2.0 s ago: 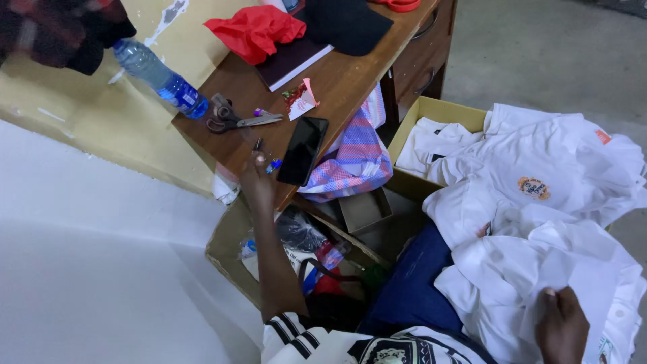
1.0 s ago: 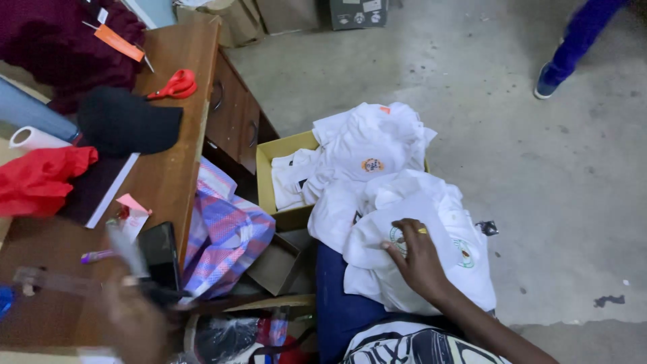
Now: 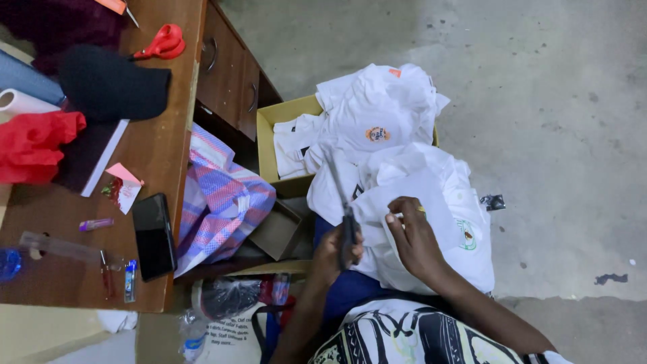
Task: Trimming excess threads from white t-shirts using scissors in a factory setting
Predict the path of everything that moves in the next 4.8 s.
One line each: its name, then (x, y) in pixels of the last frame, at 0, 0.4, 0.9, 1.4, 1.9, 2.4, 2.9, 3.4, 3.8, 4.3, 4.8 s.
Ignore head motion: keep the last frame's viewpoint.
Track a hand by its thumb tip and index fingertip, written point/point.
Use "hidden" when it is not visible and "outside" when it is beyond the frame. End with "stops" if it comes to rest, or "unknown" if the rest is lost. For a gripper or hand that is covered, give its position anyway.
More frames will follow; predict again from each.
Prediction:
large black-handled scissors: (348, 210) (354, 246) (371, 269) (374, 263) (374, 257) (376, 248) (366, 257) (375, 257) (375, 259) (379, 252) (374, 256)
white t-shirt with green lettering: (389, 222) (387, 222) (390, 209) (383, 215) (373, 218) (375, 214) (387, 211) (385, 216) (382, 218) (383, 215) (389, 213)
square white embroidery backing piece: (404, 202) (405, 202) (420, 196) (414, 202) (406, 210) (405, 219) (415, 224) (423, 215) (422, 219) (420, 233) (422, 233)
left hand: (349, 225)/(356, 232) (360, 277)/(367, 258) (353, 311)/(356, 306) (360, 305)/(357, 299) (367, 302)/(359, 290) (370, 291)/(366, 287) (331, 273)/(337, 263) (361, 286)/(357, 273) (363, 289)/(358, 284) (367, 285)/(365, 276) (344, 273)/(345, 263)
right hand: (389, 214)/(389, 209) (396, 221)/(401, 234) (426, 191)/(425, 201) (403, 222)/(394, 224) (394, 234)/(386, 234) (392, 241)/(385, 243) (413, 219)/(413, 215) (420, 233)/(419, 239) (414, 241)/(419, 249) (404, 252)/(419, 267) (424, 217)/(413, 219)

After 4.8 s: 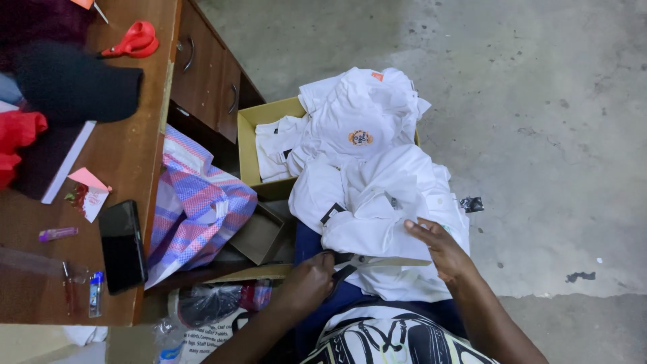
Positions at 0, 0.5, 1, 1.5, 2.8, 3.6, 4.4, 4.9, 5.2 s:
large black-handled scissors: (358, 261) (362, 260) (363, 258) (362, 250) (362, 258) (357, 252) (279, 220) (265, 210) (271, 213)
white t-shirt with green lettering: (372, 217) (372, 221) (366, 221) (372, 213) (376, 215) (370, 213) (370, 214) (372, 203) (373, 206)
square white embroidery backing piece: (404, 238) (417, 221) (411, 228) (409, 240) (396, 246) (375, 260) (319, 247) (280, 239) (264, 236)
left hand: (328, 279)/(329, 269) (341, 287)/(339, 278) (338, 289)/(337, 283) (329, 267)/(332, 262) (336, 286)/(340, 273) (335, 282)/(333, 283) (305, 237)/(295, 227) (265, 219)/(255, 217) (267, 222)/(259, 223)
right hand: (406, 221)/(395, 223) (409, 239)/(403, 234) (399, 248)/(393, 247) (394, 241)/(390, 227) (399, 249)/(394, 248) (370, 269)/(370, 267) (350, 274)/(342, 230) (364, 230)/(359, 230) (362, 234)/(358, 234)

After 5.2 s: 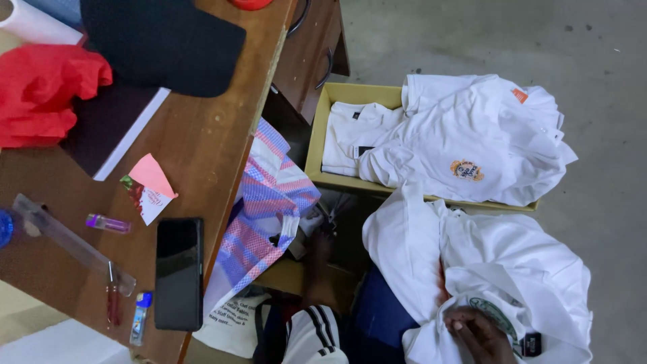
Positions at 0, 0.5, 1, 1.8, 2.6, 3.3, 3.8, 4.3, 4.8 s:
large black-handled scissors: (332, 217) (356, 226) (395, 271) outside (489, 308) outside (517, 335) (459, 308) outside
white t-shirt with green lettering: (490, 303) (506, 334) outside outside outside outside outside outside outside
square white embroidery backing piece: (309, 222) (328, 228) stops
long white embroidery backing piece: hidden hidden hidden hidden hidden outside outside (535, 363) outside
left hand: (326, 226)/(316, 224) (355, 244)/(348, 245) (413, 313)/(398, 296) outside outside/(501, 344) outside outside (498, 357)/(503, 341) outside
right hand: (457, 324)/(450, 318) (524, 342)/(551, 329) outside outside outside/(590, 339) outside outside outside outside

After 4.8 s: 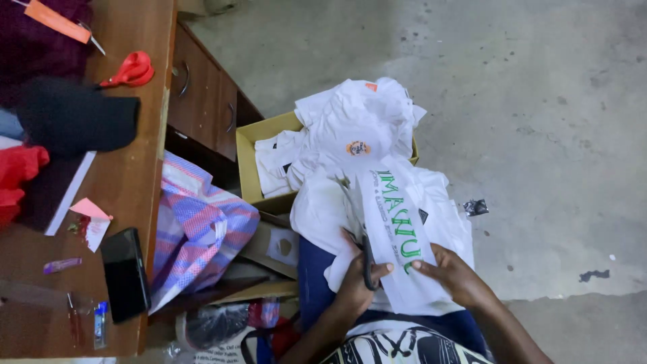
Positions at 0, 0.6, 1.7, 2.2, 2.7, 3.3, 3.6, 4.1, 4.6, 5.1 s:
large black-handled scissors: (365, 238) (344, 199) (375, 258) (378, 251) (347, 261) (337, 285) (341, 289) (355, 287) (355, 273) (364, 253)
white t-shirt with green lettering: (384, 231) (385, 229) (362, 217) (359, 220) (365, 213) (370, 219) (375, 217) (376, 218) (364, 219) (357, 216)
long white embroidery backing piece: (396, 233) (387, 224) (403, 194) (401, 220) (392, 204) (414, 208) (415, 207) (414, 207) (400, 222) (392, 224)
left hand: (394, 267)/(394, 245) (369, 238)/(356, 234) (376, 298)/(377, 292) (378, 283)/(374, 279) (317, 278)/(317, 274) (310, 322)/(312, 316) (316, 322)/(315, 325) (336, 321)/(330, 320) (348, 315)/(340, 316) (360, 294)/(354, 293)
right hand: (411, 265)/(402, 251) (413, 245)/(392, 245) (418, 214)/(412, 201) (413, 246)/(406, 220) (414, 210)/(404, 222) (383, 243)/(417, 266) (388, 254)/(386, 252) (385, 260)/(380, 253) (363, 281)/(386, 293) (368, 299)/(370, 301)

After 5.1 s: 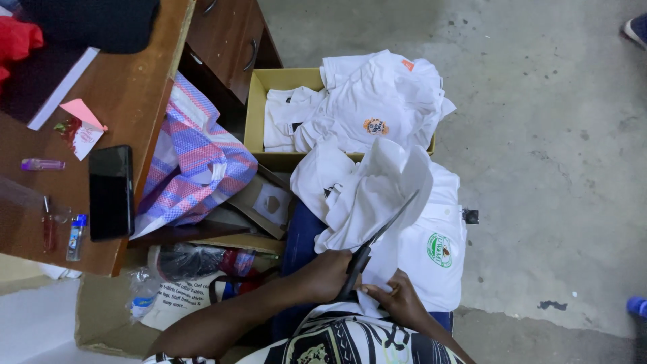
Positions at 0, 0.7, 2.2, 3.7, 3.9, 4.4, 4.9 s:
large black-handled scissors: (370, 241) (382, 228) (357, 253) (291, 181) (257, 164) (266, 176) (370, 208)
white t-shirt with green lettering: (366, 200) (366, 199) (379, 214) (363, 194) (363, 194) (363, 194) (395, 195)
long white embroidery backing piece: (402, 217) (407, 225) (449, 254) (333, 214) (263, 174) (267, 187) (272, 200)
left hand: (358, 281)/(352, 279) (370, 266)/(364, 266) (312, 269)/(318, 262) (314, 202)/(308, 191) (248, 190)/(247, 178) (267, 189)/(262, 188) (388, 236)/(385, 227)
right hand: (363, 286)/(364, 288) (370, 282)/(377, 291) (421, 263)/(424, 237) (359, 229)/(359, 198) (380, 205)/(379, 187) (384, 248)/(374, 200) (442, 179)/(435, 199)

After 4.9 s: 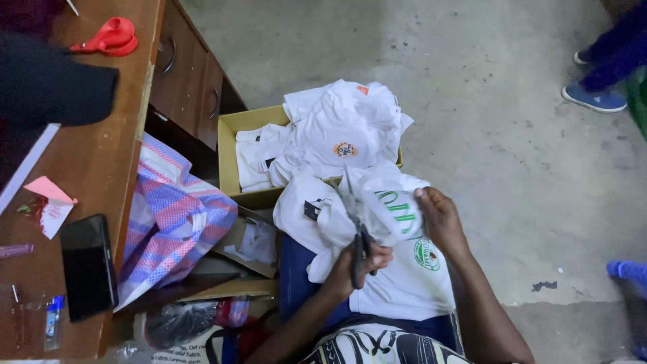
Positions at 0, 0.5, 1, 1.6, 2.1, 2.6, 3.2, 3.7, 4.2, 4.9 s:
large black-handled scissors: (359, 231) (365, 200) (343, 186) (357, 175) (295, 173) (332, 208) (352, 190) (446, 149) (346, 284) (335, 322)
white t-shirt with green lettering: (379, 214) (391, 215) (389, 219) (381, 217) (390, 217) (389, 247) (389, 250) (400, 232) (375, 221) (375, 229)
left hand: (381, 255)/(376, 246) (392, 231)/(383, 218) (364, 213)/(356, 208) (374, 204)/(368, 190) (351, 194)/(340, 185) (347, 234)/(343, 230) (356, 220)/(349, 212) (426, 169)/(414, 157) (351, 317)/(341, 311) outside
right hand: (418, 191)/(417, 210) (422, 213)/(422, 223) (430, 232)/(441, 223) (414, 231)/(408, 224) (471, 232)/(465, 221) (437, 282)/(428, 274) (407, 261)/(421, 274) (413, 237)/(414, 249) (378, 244)/(378, 235) (375, 241)/(377, 236)

